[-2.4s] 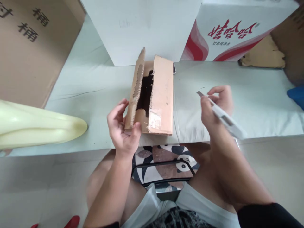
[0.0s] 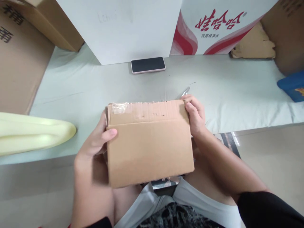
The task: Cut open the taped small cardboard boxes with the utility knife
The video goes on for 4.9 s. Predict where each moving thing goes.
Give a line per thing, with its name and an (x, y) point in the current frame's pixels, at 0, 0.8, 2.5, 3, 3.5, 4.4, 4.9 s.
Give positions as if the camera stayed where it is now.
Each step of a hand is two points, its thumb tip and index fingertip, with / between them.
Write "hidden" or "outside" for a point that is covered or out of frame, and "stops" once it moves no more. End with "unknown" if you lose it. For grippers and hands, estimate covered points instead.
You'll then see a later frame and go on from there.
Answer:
small brown cardboard box: (150, 142) (140, 117) (125, 117) (132, 123) (199, 84) (301, 27) (255, 40)
left hand: (119, 128)/(119, 113) (97, 108)/(111, 108) (77, 119)/(88, 116) (66, 121)/(88, 106) (75, 113)/(102, 104) (114, 109)/(128, 112) (102, 116)/(123, 117)
right hand: (186, 103)/(184, 108) (171, 111)/(171, 99) (181, 114)/(181, 118) (179, 105)/(176, 101) unknown

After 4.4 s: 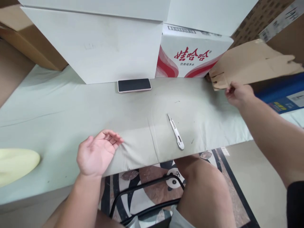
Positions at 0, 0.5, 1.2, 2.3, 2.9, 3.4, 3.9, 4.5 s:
small brown cardboard box: (252, 63) (224, 70) stops
small brown cardboard box: (33, 39) (33, 39) (33, 39) (121, 155) (133, 185) (130, 142) (125, 137) (129, 133)
left hand: (92, 135)/(110, 135) (72, 147)/(102, 143) (80, 145)/(69, 161) (1, 167)/(13, 167) (64, 149)/(82, 132) (33, 157)/(42, 129) (10, 186)/(93, 140) (94, 149)/(64, 127)
right hand: (228, 85)/(234, 83) (212, 94)/(213, 92) (53, 87)/(42, 78) (170, 208)/(153, 210) outside/(186, 198) (171, 144)/(173, 121) (179, 158)/(153, 134) (162, 147)/(175, 107)

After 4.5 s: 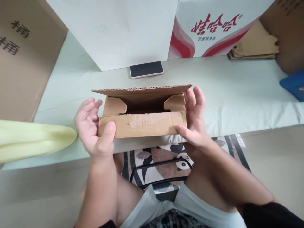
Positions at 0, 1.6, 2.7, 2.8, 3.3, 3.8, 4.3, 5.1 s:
white utility knife: (187, 116) (187, 116) (187, 116) (187, 116) (186, 114) (192, 111) (236, 107) (207, 141)
small brown cardboard box: (143, 114) (154, 98) (145, 108) (144, 109) (142, 111) (143, 114) (131, 121) (128, 115)
left hand: (116, 125)/(92, 104) (137, 120)/(135, 115) (148, 144)/(151, 132) (146, 144)/(150, 133) (146, 144)/(149, 133) (152, 142)/(155, 133) stops
right hand: (175, 126)/(190, 87) (180, 134)/(174, 104) (183, 115)/(177, 111) (187, 112)/(182, 106) (183, 112)/(182, 103) (190, 102)/(187, 96) (209, 98)/(215, 87) (164, 122)/(162, 129)

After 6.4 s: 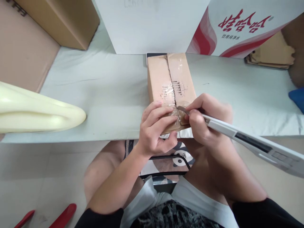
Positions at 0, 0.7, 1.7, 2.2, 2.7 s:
white utility knife: (242, 136) (243, 125) (247, 116) (255, 116) (267, 115)
left hand: (176, 130)/(179, 120) (175, 130)/(179, 120) (175, 130)/(179, 121) (181, 130)/(167, 101) (160, 127)/(147, 97)
right hand: (190, 113)/(189, 118) (192, 112)/(190, 118) (194, 116)/(194, 126) (197, 118)/(196, 128) (216, 113)/(208, 117)

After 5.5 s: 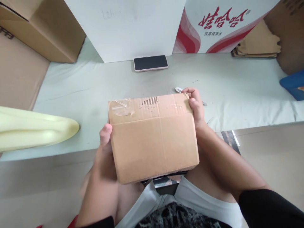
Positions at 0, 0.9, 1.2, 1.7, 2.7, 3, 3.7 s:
small brown cardboard box: (153, 138) (131, 110) (137, 112) (129, 110) (134, 99) (127, 111) (123, 120)
left hand: (109, 119)/(126, 109) (78, 111)/(99, 114) (82, 112)/(103, 120) (72, 116)/(97, 109) (89, 116)/(107, 102) (78, 117)/(102, 109) (79, 118)/(94, 115)
right hand: (188, 98)/(183, 95) (168, 110)/(171, 93) (167, 110)/(170, 96) (176, 109)/(178, 100) (151, 131)/(154, 129) (148, 164)/(145, 154) (162, 118)/(159, 100)

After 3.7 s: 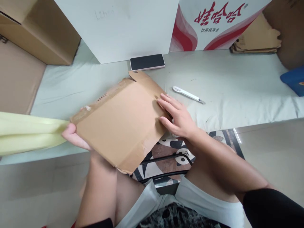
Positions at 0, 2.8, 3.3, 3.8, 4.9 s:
small brown cardboard box: (121, 122) (144, 111) (144, 111) (144, 111) (135, 109)

